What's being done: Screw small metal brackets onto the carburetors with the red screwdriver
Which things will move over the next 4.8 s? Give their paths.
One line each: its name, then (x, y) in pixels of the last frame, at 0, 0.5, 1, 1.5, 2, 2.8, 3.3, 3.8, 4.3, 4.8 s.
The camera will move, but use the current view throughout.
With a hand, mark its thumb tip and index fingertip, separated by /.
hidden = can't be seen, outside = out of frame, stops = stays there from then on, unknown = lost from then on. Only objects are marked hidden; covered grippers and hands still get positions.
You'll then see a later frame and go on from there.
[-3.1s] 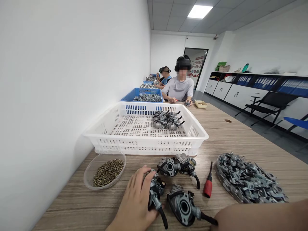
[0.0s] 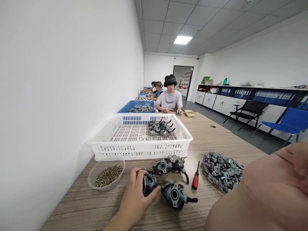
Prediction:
grey carburetor with black hose: (149, 184) (150, 182) (149, 182) (149, 184) (150, 185) (146, 165) (152, 161) stops
grey carburetor with black hose: (163, 166) (163, 166) (163, 166) (159, 164) (167, 164) (203, 153) (211, 158) (214, 162) (181, 176) (174, 185)
grey carburetor with black hose: (174, 195) (174, 195) (174, 195) (174, 195) (174, 195) (174, 195) (174, 195) (173, 196) (149, 177) (149, 177)
left hand: (156, 184)/(149, 176) (155, 186)/(149, 176) (153, 189)/(149, 177) (154, 191)/(148, 178) (151, 214)/(152, 180) (144, 171)/(137, 165) (158, 187)/(158, 174) (167, 208)/(173, 186) (146, 184)/(146, 171) (146, 185)/(146, 171)

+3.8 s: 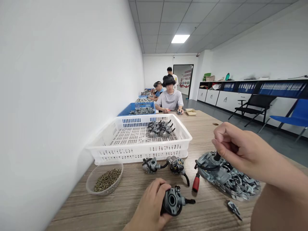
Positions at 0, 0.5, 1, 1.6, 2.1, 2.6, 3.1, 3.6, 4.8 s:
grey carburetor with black hose: (209, 165) (177, 181) (172, 190) (168, 195) (158, 215) (164, 219) (164, 219) (165, 216) (168, 204)
grey carburetor with black hose: (172, 201) (148, 181) (147, 181) (143, 181) stops
small metal bracket: (234, 209) (234, 209) (234, 209) (234, 209) (234, 209) (234, 209) (235, 211) (222, 215) (163, 182)
left hand: (166, 214)/(171, 190) (144, 189)/(144, 174) (144, 190)/(144, 175) (163, 215)/(162, 190) (161, 215)/(161, 209) (161, 221)/(167, 216) (155, 218)/(168, 214) (156, 222)/(167, 207) (161, 208)/(159, 195)
right hand: (215, 143)/(222, 147) (176, 161)/(180, 163) (168, 170)/(170, 172) (163, 179)/(163, 179) (157, 215)/(152, 194) (265, 217)/(269, 210) (230, 209)/(232, 201) (223, 215)/(218, 205) (173, 191)/(169, 185)

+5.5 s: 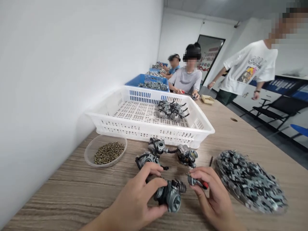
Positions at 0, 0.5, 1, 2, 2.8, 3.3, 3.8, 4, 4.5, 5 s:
grey carburetor with black hose: (169, 194) hidden hidden (166, 197) (163, 198) (169, 204) (167, 198) stops
small metal bracket: (195, 182) (188, 178) (187, 179) (189, 180) (189, 173) (190, 173) (191, 173) (192, 173) (191, 173) (191, 175)
right hand: (195, 182)/(191, 177) (188, 177)/(185, 173) (187, 179)/(184, 174) (189, 181)/(185, 176) (188, 174)/(186, 169) stops

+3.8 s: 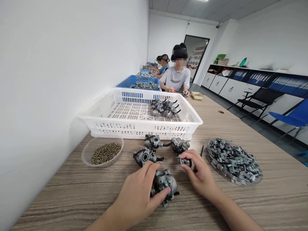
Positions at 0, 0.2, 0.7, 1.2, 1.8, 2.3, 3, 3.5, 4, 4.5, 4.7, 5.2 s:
grey carburetor with black hose: (165, 185) (165, 185) (164, 183) (165, 184) (165, 183) (164, 187) (169, 189) (167, 193) (163, 193) (164, 194) (164, 187) (169, 196)
small metal bracket: (184, 161) (185, 160) (185, 161) (185, 163) (184, 164) (184, 164) (185, 166) (186, 165) (186, 164) (186, 165) (185, 166) (183, 172)
left hand: (165, 188)/(162, 169) (168, 203)/(164, 170) (156, 194)/(163, 166) (168, 197)/(161, 171) (168, 192)/(162, 170) (168, 198)/(162, 174) (153, 199)/(174, 182) (154, 206)/(165, 193) (166, 213)/(161, 176) (162, 208)/(164, 182) (164, 199)/(165, 177) (173, 217)/(171, 191)
right hand: (183, 162)/(180, 158) (184, 162)/(181, 158) (183, 162)/(180, 158) (182, 163)/(179, 158) (182, 165)/(179, 161) (184, 166)/(180, 161) (185, 168)/(181, 163) (186, 167)/(182, 162) (185, 166)/(181, 161) (186, 165)/(182, 161) (185, 168)/(181, 164) (183, 175)/(180, 170)

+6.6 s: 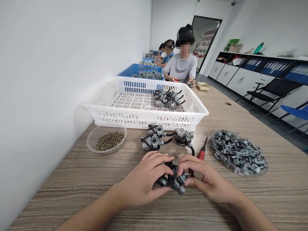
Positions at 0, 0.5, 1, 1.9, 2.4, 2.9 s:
small metal bracket: (183, 178) (182, 183) (183, 186) hidden hidden (181, 183)
left hand: (168, 188)/(172, 178) (169, 184)/(173, 179) (173, 188)/(174, 181) (103, 131)/(109, 130) (112, 145)/(113, 144) (109, 145)/(111, 149)
right hand: (182, 181)/(178, 178) (183, 184)/(178, 183) (184, 186)/(178, 187) unknown

